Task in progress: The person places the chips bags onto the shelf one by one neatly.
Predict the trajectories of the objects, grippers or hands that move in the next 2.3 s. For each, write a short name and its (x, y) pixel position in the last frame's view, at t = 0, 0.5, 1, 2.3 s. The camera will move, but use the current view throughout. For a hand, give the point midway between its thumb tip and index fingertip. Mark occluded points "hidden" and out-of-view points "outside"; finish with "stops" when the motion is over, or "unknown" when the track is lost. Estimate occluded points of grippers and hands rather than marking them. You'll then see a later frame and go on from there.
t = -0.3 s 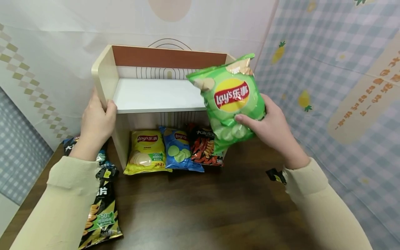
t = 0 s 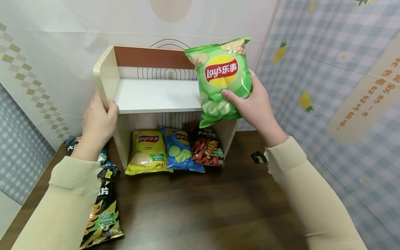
green Lay's chips bag: (223, 81) (215, 83) (209, 88) (212, 87)
right hand: (233, 81) (228, 79) (213, 89) (220, 90)

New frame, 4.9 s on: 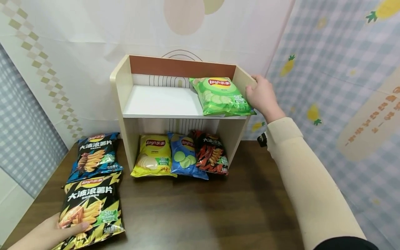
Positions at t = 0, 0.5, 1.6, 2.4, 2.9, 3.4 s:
black and yellow chips bag: (91, 209) (110, 220) (147, 164) (161, 138) (163, 119) hidden
left hand: (83, 225) (95, 218) (134, 165) (151, 143) (146, 120) unknown

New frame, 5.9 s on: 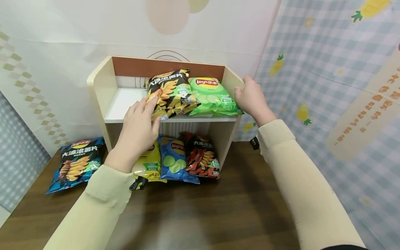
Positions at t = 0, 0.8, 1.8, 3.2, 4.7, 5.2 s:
black and yellow chips bag: (171, 93) (156, 97) stops
black and blue chips bag: (78, 165) (78, 165) (78, 162) (74, 179) (70, 195) (73, 201)
left hand: (159, 107) (131, 158) (90, 159) (92, 184) (59, 196) (58, 202)

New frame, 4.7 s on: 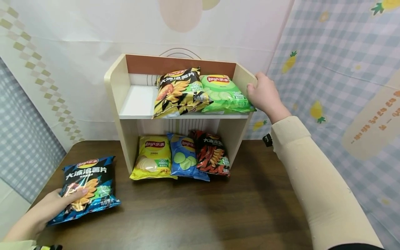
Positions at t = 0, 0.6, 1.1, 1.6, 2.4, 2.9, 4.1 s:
black and blue chips bag: (86, 190) (89, 195) (82, 202) (120, 179) (151, 118) (152, 102) hidden
left hand: (75, 190) (75, 195) (70, 202) (110, 174) (144, 129) (146, 113) unknown

